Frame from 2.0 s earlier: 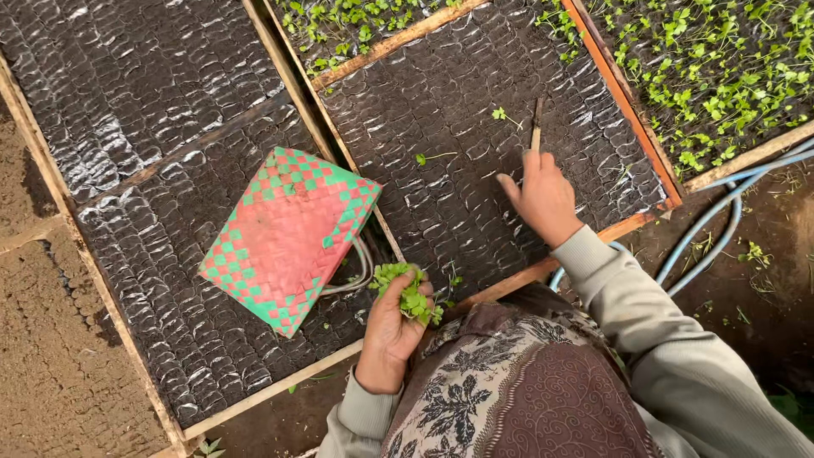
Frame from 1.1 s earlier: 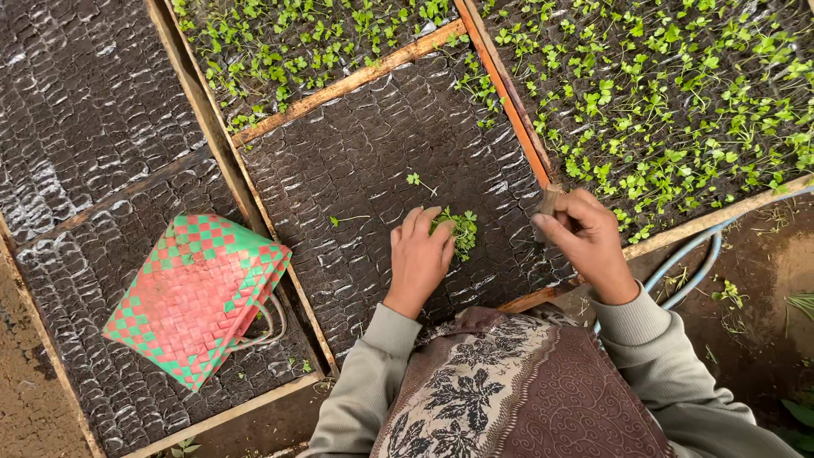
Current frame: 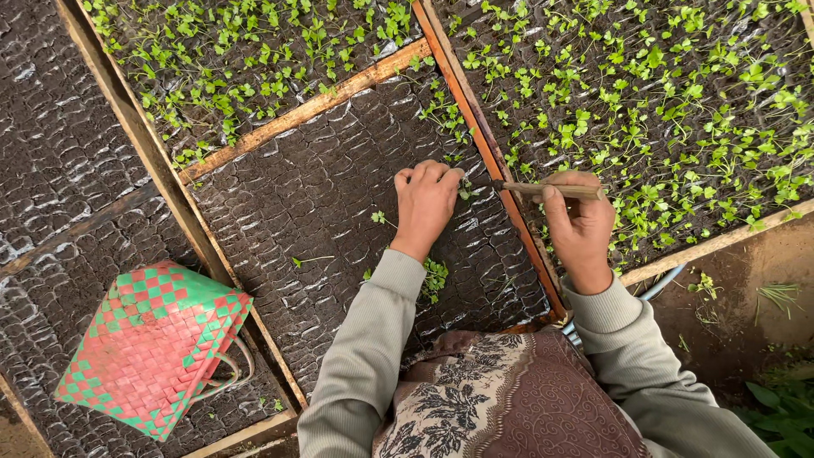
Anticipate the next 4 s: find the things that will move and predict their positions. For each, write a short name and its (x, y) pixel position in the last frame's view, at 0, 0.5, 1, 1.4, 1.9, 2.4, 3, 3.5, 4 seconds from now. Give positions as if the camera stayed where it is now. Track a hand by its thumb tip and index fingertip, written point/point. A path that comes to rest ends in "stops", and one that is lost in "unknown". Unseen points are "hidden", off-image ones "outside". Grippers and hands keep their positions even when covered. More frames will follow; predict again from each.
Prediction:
wooden-handled planting knife: (549, 190) (535, 164) (511, 165) (540, 197) (433, 262) (429, 259) (485, 250) (516, 236) (561, 197)
single green seedling: hidden hidden hidden hidden hidden hidden hidden (460, 219) (451, 181)
left hand: (453, 179)/(459, 172) (451, 175)/(456, 168) (398, 182)/(402, 165) (378, 233)/(381, 214) (376, 269)/(386, 266) (377, 271)/(394, 261) (451, 270)/(451, 262) (433, 248)/(440, 232) (460, 178)/(461, 177)
right hand: (552, 184)/(554, 184) (535, 158)/(536, 156) (508, 159)/(510, 158) (542, 190)/(546, 193) (426, 276)/(430, 261) (421, 277)/(424, 266) (455, 262)/(457, 258) (479, 233)/(483, 228) (587, 183)/(566, 186)

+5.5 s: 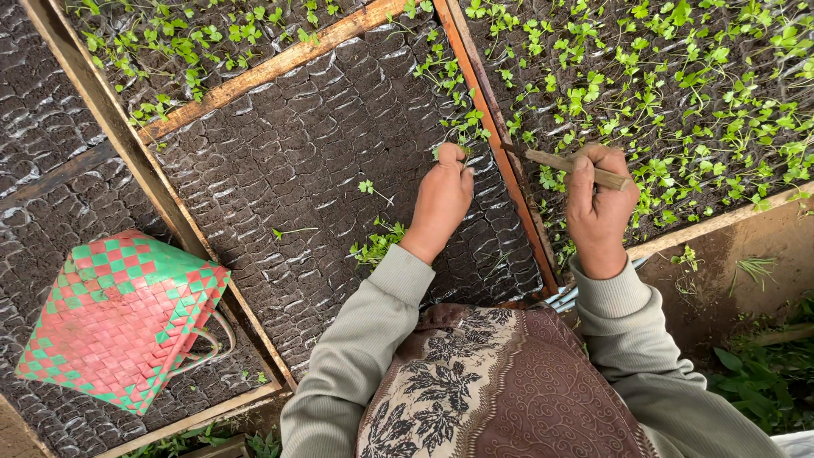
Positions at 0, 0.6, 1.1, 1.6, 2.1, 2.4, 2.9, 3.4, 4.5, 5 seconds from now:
wooden-handled planting knife: (566, 164) (546, 164) (558, 194) (443, 241) (486, 252) (527, 203) (539, 215) (542, 188) (444, 225) (482, 223)
single green seedling: (455, 153) (464, 159) (472, 164) hidden hidden hidden hidden hidden hidden hidden
single green seedling: hidden hidden hidden hidden (440, 231) (431, 236) (439, 186) (450, 160) hidden hidden
single green seedling: hidden hidden hidden hidden hidden hidden hidden hidden (420, 281) (455, 259)
left hand: (466, 168)/(459, 156) (471, 161)/(460, 150) (357, 192)/(364, 178) (423, 273)/(427, 263) (452, 236)/(455, 234) (422, 239)/(412, 227) (456, 190)/(456, 187) (454, 162)/(454, 166) (410, 250)/(416, 241) (419, 241)/(424, 230)
right hand: (588, 155)/(580, 158) (563, 155)/(553, 158) (589, 176)/(570, 185) (439, 248)/(440, 239) (469, 250)/(458, 247) (500, 208)/(498, 198) (527, 206)/(518, 203) (551, 178)/(543, 182) (435, 239)/(439, 227) (469, 237)/(474, 220)

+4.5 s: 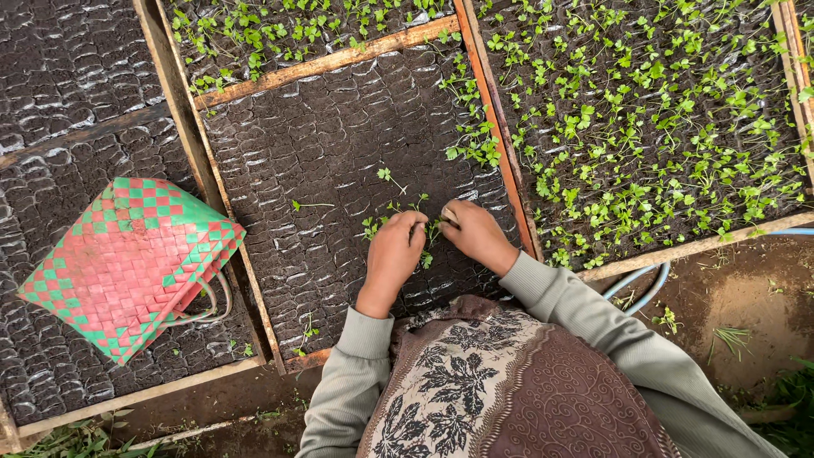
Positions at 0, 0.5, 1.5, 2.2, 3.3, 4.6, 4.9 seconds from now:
wooden-handled planting knife: (450, 216) (485, 215) (500, 228) (545, 185) (573, 194) (579, 221) (566, 211)
single green seedling: (432, 229) (467, 206) (502, 217) (502, 217) hidden hidden hidden
left hand: (419, 226)/(426, 220) (430, 216)/(434, 211) (463, 194)/(463, 193) (467, 177)/(469, 181) (471, 201)/(469, 198) (421, 203)/(416, 202) (469, 201)/(463, 203)
right hand: (441, 227)/(445, 218) (472, 227)/(478, 213) (485, 241)/(489, 219) (546, 172)/(543, 180) (588, 180)/(584, 196) (597, 202)/(581, 220) (579, 197)/(571, 210)

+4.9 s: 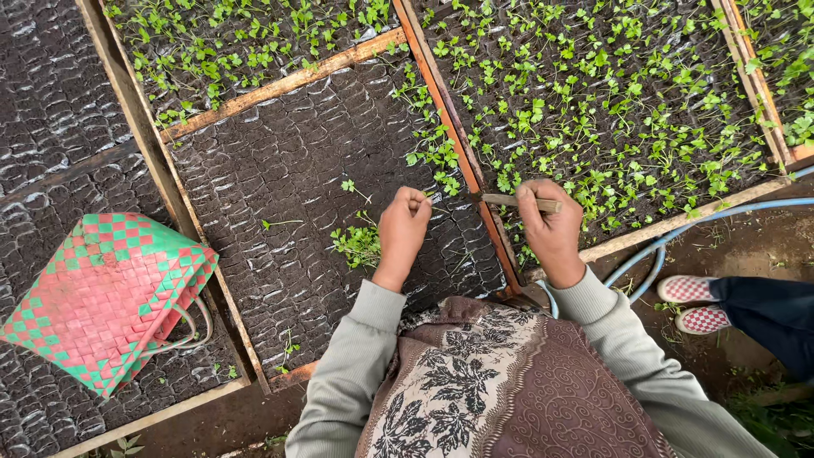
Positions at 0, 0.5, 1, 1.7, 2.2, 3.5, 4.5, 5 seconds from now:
wooden-handled planting knife: (515, 201) (512, 205) (514, 206) (519, 238) (529, 254) (488, 243) (519, 207) (515, 209)
left hand: (428, 202)/(423, 204) (441, 194)/(436, 198) (462, 232)/(453, 224) (398, 249)/(381, 243) (392, 263)/(389, 266) (455, 239)/(455, 235) (439, 218)/(434, 215) (453, 211)/(451, 207)
right hand: (525, 185)/(520, 199) (517, 190)/(516, 202) (525, 189)/(516, 202) (520, 218)/(518, 238) (527, 236)/(525, 249) (468, 247)/(468, 247) (520, 197)/(519, 196) (518, 199)/(520, 200)

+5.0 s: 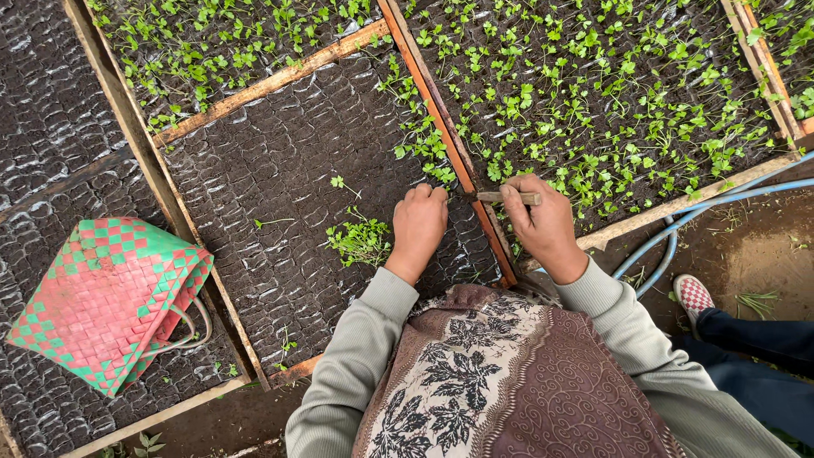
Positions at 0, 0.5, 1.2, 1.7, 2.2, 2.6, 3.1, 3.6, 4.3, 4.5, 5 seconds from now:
wooden-handled planting knife: (501, 197) (484, 197) (396, 252) (427, 272) (521, 222) (503, 211) (483, 210) (495, 223) (436, 240) (467, 236) (483, 239)
single green seedling: hidden hidden hidden hidden hidden hidden hidden hidden (404, 248) (428, 240) (452, 243)
left hand: (442, 203)/(441, 199) (438, 198)/(432, 188) (325, 306)/(328, 296) (413, 282)/(413, 266) (441, 218)/(442, 215) (440, 206)/(441, 205) (410, 218)/(413, 206) (345, 212)/(342, 220) (341, 284)/(338, 280) (379, 271)/(384, 270) (440, 235)/(441, 235)
right hand: (503, 187)/(506, 188) (484, 188)/(487, 191) (393, 257)/(394, 251) (427, 272)/(423, 267) (535, 209)/(527, 214) (511, 200)/(508, 205) (497, 197)/(490, 207) (503, 204)/(493, 214) (418, 256)/(415, 250) (450, 245)/(447, 238) (468, 246)/(471, 232)

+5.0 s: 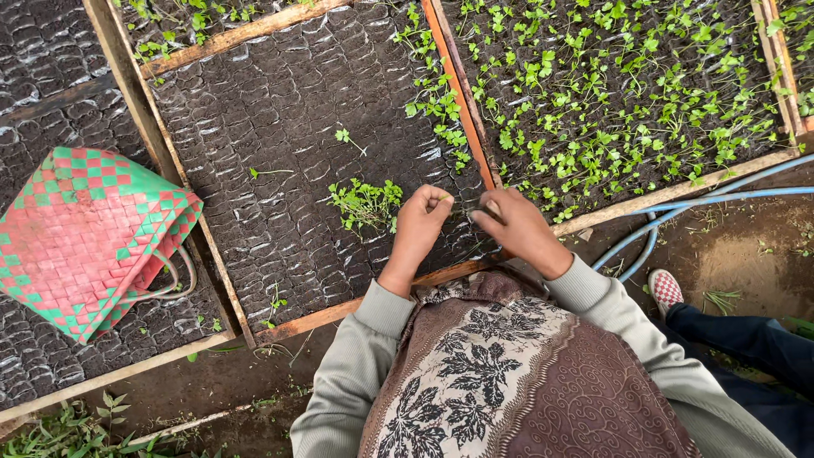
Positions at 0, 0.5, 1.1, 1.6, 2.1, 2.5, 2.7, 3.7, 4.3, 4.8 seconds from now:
wooden-handled planting knife: (492, 207) (532, 187) (531, 185) (534, 195) (510, 194) (425, 220) (397, 225) (575, 224) (526, 209) (517, 210)
single green seedling: (460, 210) (458, 186) hidden hidden hidden hidden hidden hidden hidden hidden
left hand: (449, 201)/(449, 200) (453, 181)/(451, 183) (467, 210)/(455, 194) (458, 206)/(451, 206) (462, 206)/(454, 199) (372, 256)/(374, 251) (360, 263)/(363, 258) (467, 218)/(476, 211) (461, 213)/(470, 211) (434, 241)/(442, 235)
right hand: (477, 213)/(480, 200) (548, 172)/(537, 181) (548, 171)/(537, 183) (547, 180)/(539, 190) (515, 181)/(513, 186) (414, 228)/(412, 212) (396, 232)/(395, 221) (600, 211)/(579, 220) (543, 194)/(532, 200) (507, 188)/(498, 207)

